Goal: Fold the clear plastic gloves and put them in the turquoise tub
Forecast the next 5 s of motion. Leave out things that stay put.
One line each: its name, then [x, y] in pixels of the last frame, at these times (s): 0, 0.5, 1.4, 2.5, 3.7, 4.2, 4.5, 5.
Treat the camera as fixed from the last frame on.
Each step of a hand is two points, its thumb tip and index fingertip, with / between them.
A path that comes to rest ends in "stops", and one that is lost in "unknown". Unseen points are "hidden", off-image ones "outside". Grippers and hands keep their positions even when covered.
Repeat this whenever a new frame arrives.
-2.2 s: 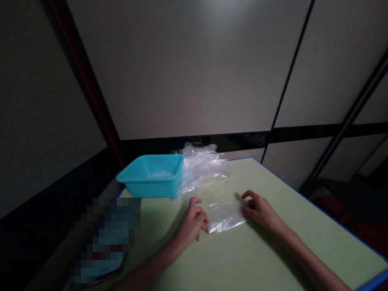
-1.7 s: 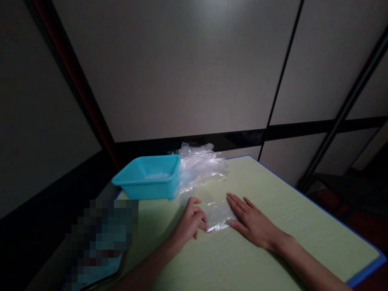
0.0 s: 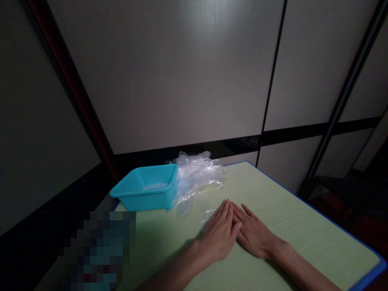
clear plastic glove: [211, 216] [223, 221] [227, 230] [223, 222] [226, 222] [234, 233] [232, 232] [228, 222]
left hand: [240, 224]/[233, 205] [229, 236]/[218, 211] [202, 226]/[209, 202] outside/[250, 244] outside/[255, 248] [231, 251]/[229, 216] [214, 231]/[217, 202] [239, 282]/[251, 245]
right hand: [231, 228]/[224, 207] [232, 228]/[225, 207] [244, 215]/[240, 217] [246, 215]/[240, 218] [245, 211]/[240, 215] [249, 211]/[243, 214] [251, 225]/[249, 229] [251, 204]/[248, 209]

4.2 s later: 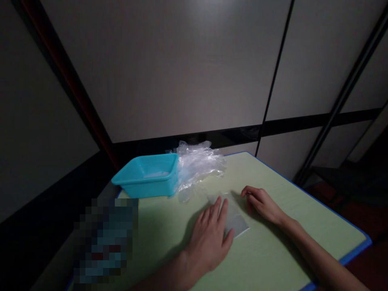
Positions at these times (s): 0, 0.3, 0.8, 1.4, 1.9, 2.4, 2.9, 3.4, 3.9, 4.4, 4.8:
clear plastic glove: [233, 217] [231, 216] [229, 207] [228, 208] [224, 199] [226, 209] [230, 213] [227, 210] [225, 212] stops
left hand: [231, 232]/[229, 202] [215, 215]/[217, 189] [238, 258]/[250, 227] [247, 277]/[249, 232] [251, 276]/[248, 232] [251, 278]/[249, 232] stops
right hand: [248, 197]/[242, 200] [249, 210]/[248, 213] [250, 191]/[248, 195] [248, 190]/[245, 196] [226, 212]/[222, 218] [212, 188]/[211, 193] [223, 191]/[225, 205] [217, 172]/[217, 191] [228, 171]/[223, 180] [227, 216]/[212, 203] [227, 214]/[213, 199]

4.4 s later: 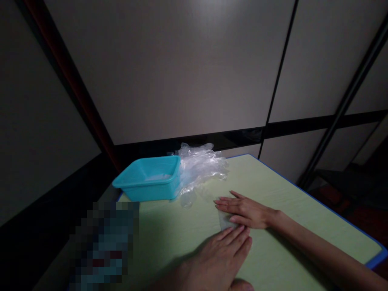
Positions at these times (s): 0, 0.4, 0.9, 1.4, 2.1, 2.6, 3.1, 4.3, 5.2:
clear plastic glove: [226, 220] [226, 218] [225, 218] [234, 225] [233, 223] [233, 220] [235, 223] [231, 208] [228, 204]
left hand: outside/[254, 241] outside/[255, 244] outside/[258, 247] [227, 228]/[228, 209] [217, 215]/[217, 201] [218, 215]/[220, 207] [220, 221]/[223, 216] [221, 222]/[223, 215] [221, 215]/[215, 201]
right hand: [231, 222]/[216, 208] [230, 220]/[216, 204] [229, 221]/[215, 202] [244, 190]/[238, 191] [252, 244]/[257, 249] [253, 228]/[244, 228] [257, 249]/[249, 246] [240, 200]/[241, 204] [236, 196]/[239, 191]

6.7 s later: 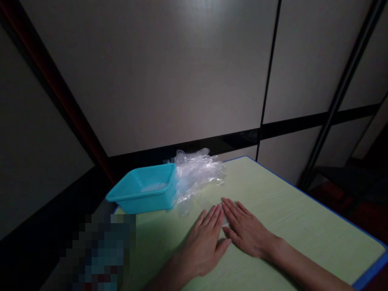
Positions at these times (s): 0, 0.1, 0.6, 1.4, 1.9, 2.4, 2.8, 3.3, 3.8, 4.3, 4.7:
clear plastic glove: [224, 218] [225, 217] [224, 215] [225, 214] [227, 209] [229, 223] [233, 197] [218, 220] [225, 229] [226, 226] [229, 222]
left hand: [230, 240]/[227, 212] [230, 242]/[227, 212] [229, 242]/[227, 214] [223, 240]/[219, 204] [224, 217]/[224, 218] [223, 216]/[218, 220] [211, 206]/[218, 205] [212, 207]/[223, 205] [219, 211]/[228, 213] [222, 215]/[228, 211] [228, 224]/[230, 219]
right hand: [224, 230]/[220, 206] [224, 230]/[220, 206] [224, 230]/[222, 205] [236, 220]/[234, 225] [232, 206]/[233, 192] [229, 215]/[227, 195] [237, 203]/[240, 191] [237, 216]/[231, 210] [228, 209]/[232, 212] [230, 206]/[233, 214] [232, 203]/[235, 210]

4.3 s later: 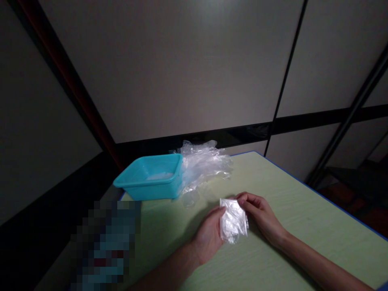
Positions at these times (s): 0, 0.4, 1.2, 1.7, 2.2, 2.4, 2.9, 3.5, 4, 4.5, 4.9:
clear plastic glove: [233, 220] [236, 216] [234, 210] [222, 176] [182, 161] [168, 162] [154, 175] [146, 189] [154, 186] [156, 187] [154, 184]
left hand: [229, 208]/[236, 205] [235, 218]/[237, 213] [229, 214]/[226, 210] [205, 211]/[210, 193] [172, 206]/[175, 182] [171, 207]/[174, 185] [169, 217]/[174, 192] [167, 217]/[174, 192] [172, 213]/[176, 193] [171, 213]/[177, 194] [172, 216]/[177, 193]
right hand: [239, 200]/[241, 208] [240, 197]/[243, 205] [238, 200]/[233, 196] [222, 165]/[219, 164] [178, 153]/[175, 150] [162, 153]/[157, 152] [153, 165]/[137, 157] [160, 190]/[163, 194] [166, 193]/[169, 196] [169, 187]/[170, 191] [165, 174]/[160, 183]

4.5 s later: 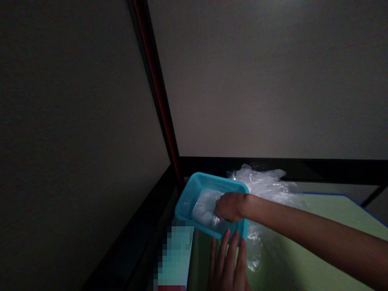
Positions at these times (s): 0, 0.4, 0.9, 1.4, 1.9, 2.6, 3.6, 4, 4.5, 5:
clear plastic glove: [210, 209] [211, 208] [213, 208] [216, 201] stops
clear plastic glove: hidden hidden hidden hidden hidden [277, 199] outside outside outside outside
left hand: [236, 266]/[245, 243] [237, 271]/[245, 242] [235, 273]/[245, 239] [243, 263]/[247, 229] outside/[290, 253] outside [279, 259]/[272, 244] outside outside outside
right hand: [227, 218]/[228, 224] [226, 203]/[220, 213] [233, 213]/[232, 221] [261, 200]/[255, 203] [314, 230]/[307, 231] [277, 170]/[273, 172] outside outside outside outside

